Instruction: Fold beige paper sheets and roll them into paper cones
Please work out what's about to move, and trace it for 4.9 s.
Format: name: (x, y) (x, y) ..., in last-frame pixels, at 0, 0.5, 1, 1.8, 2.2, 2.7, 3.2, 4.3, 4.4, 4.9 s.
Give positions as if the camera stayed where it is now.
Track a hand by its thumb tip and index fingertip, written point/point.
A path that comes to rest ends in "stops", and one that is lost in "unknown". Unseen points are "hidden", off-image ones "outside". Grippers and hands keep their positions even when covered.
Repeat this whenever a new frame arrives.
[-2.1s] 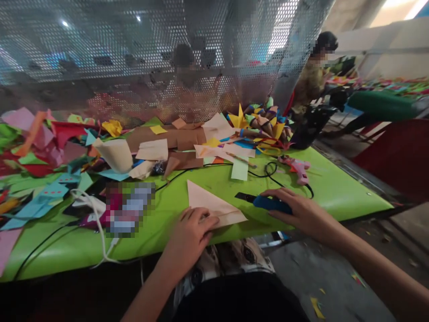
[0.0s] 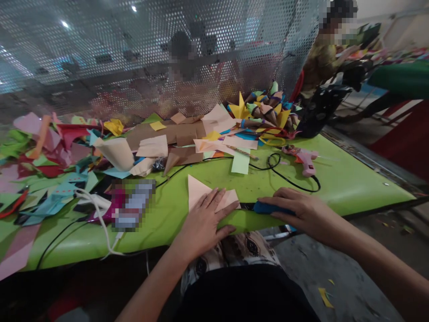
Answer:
beige paper sheet: (207, 194) (206, 194) (206, 195) (209, 195) (208, 195) (206, 195) (204, 195) (200, 176) (196, 179) (200, 180)
blue utility knife: (265, 207) (259, 211) (257, 215) (245, 215) (238, 218) (221, 225) (231, 227) hidden hidden hidden
beige paper offcut strip: hidden hidden hidden hidden hidden hidden hidden (211, 150) (222, 132) (219, 133)
left hand: (235, 229)/(238, 202) (235, 228)/(238, 202) (237, 225)/(238, 200) (216, 208)/(226, 198) (222, 216)/(227, 198) (221, 213)/(225, 196) (210, 200)/(215, 185) (199, 166)/(196, 173) (194, 166)/(194, 172) (194, 166)/(197, 174)
right hand: (272, 209)/(257, 201) (270, 215)/(256, 205) (265, 222)/(254, 207) (255, 222)/(244, 209) (248, 224)/(238, 212) (226, 231)/(220, 223) (235, 230)/(222, 218) (209, 142)/(215, 144) (224, 122)/(228, 129) (217, 147)/(214, 138)

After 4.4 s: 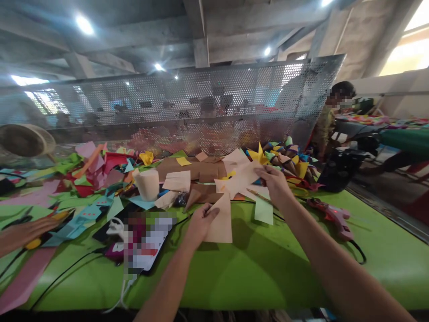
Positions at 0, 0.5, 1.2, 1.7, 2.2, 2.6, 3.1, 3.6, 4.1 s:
beige paper sheet: (220, 222) (224, 224) (232, 222) (222, 214) (223, 215) (227, 230) (233, 242) stops
left hand: (220, 208)/(217, 214) (221, 209)/(220, 216) (223, 225)/(218, 213) (214, 219)/(209, 210) (211, 217)/(201, 197) (217, 245)/(218, 231) (223, 260)/(225, 263) (214, 251)/(209, 235) (214, 246)/(213, 240)
right hand: (251, 171)/(253, 176) (245, 193)/(240, 183) (247, 197)/(249, 198) (250, 222)/(233, 218) (250, 231)/(229, 221) (259, 240)/(237, 235) (257, 243)/(253, 247) (249, 231)/(254, 234) (251, 231)/(243, 228)

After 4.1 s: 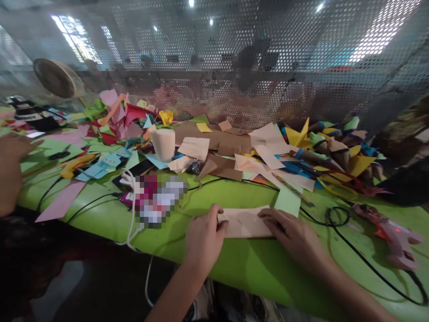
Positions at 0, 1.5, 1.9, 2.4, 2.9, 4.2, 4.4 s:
beige paper sheet: (245, 223) (244, 221) (244, 221) (248, 220) (247, 224) (246, 240) (250, 246)
left hand: (222, 222)/(222, 215) (239, 248)/(238, 222) (253, 268)/(252, 229) (256, 271)/(251, 229) (225, 263)/(234, 232) (217, 249)/(231, 250) (232, 266)/(244, 259)
right hand: (268, 220)/(259, 214) (266, 221)/(260, 220) (267, 221)/(261, 219) (269, 266)/(254, 238) (277, 270)/(265, 241) (275, 236)/(270, 245) (282, 255)/(261, 245)

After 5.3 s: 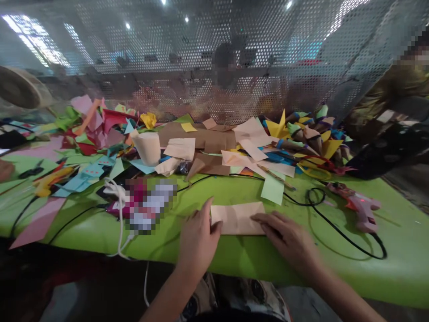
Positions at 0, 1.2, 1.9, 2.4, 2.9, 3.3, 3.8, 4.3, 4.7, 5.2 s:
beige paper sheet: (238, 219) (240, 220) (238, 217) (238, 219) (241, 221) (239, 220) (238, 217) (243, 226) (245, 230) (235, 248)
left hand: (215, 222)/(213, 201) (217, 221)/(220, 213) (236, 251)/(242, 225) (224, 262)/(234, 233) (218, 260)/(229, 234) (218, 259)/(225, 230) (211, 256)/(212, 228) (216, 239)/(218, 209) (225, 236)/(235, 240) (201, 248)/(215, 250)
right hand: (265, 223)/(254, 214) (265, 226)/(255, 223) (265, 236)/(245, 224) (276, 251)/(256, 233) (285, 250)/(270, 231) (258, 223)/(254, 201) (258, 221)/(254, 201) (261, 215)/(260, 207) (265, 258)/(251, 249) (283, 256)/(258, 247)

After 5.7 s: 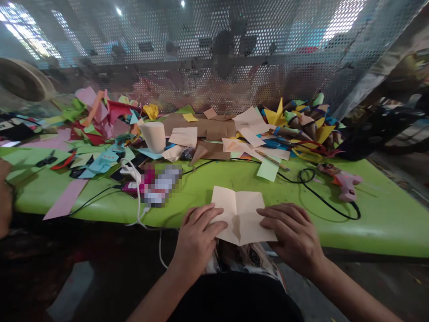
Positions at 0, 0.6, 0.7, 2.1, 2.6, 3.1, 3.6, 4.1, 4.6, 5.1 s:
beige paper sheet: (239, 216) (232, 207) (231, 203) (238, 203) (242, 221) (247, 168) (247, 151) (245, 154) (252, 158) (251, 159)
left hand: (210, 229)/(228, 226) (209, 219)/(217, 216) (211, 216)/(215, 216) (235, 237)/(239, 211) (230, 235)/(237, 223) (232, 169)/(235, 173) (237, 154)/(235, 163) (234, 155)/(235, 162) (235, 161)/(238, 163) (236, 159)/(239, 158)
right hand: (270, 226)/(260, 224) (259, 214)/(252, 215) (257, 212)/(253, 215) (264, 233)/(252, 213) (277, 240)/(268, 232) (298, 146)/(301, 136) (264, 142)/(261, 140) (254, 152)/(259, 156) (250, 153)/(245, 156) (249, 154)/(244, 156)

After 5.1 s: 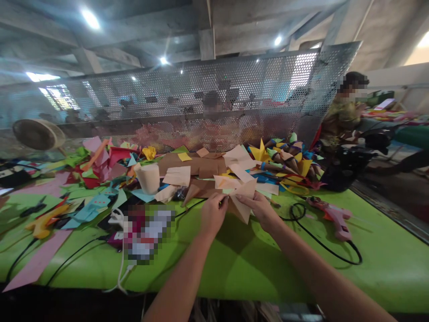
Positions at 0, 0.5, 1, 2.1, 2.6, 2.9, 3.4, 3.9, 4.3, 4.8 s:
left hand: (226, 198)/(229, 197) (225, 195)/(227, 194) (229, 200)/(233, 191) (230, 198)/(233, 189) (231, 198)/(233, 188) (230, 198)/(233, 188) (231, 199)/(232, 188) (228, 199)/(229, 187) (226, 199)/(226, 184) (230, 203)/(235, 186)
right hand: (236, 196)/(234, 196) (232, 199)/(236, 204) (232, 199)/(232, 200) (230, 201)/(232, 202) (230, 200)/(231, 200) (230, 201)/(231, 201) (231, 199)/(233, 205) (233, 197)/(235, 197) (242, 190)/(247, 183) (236, 197)/(236, 197)

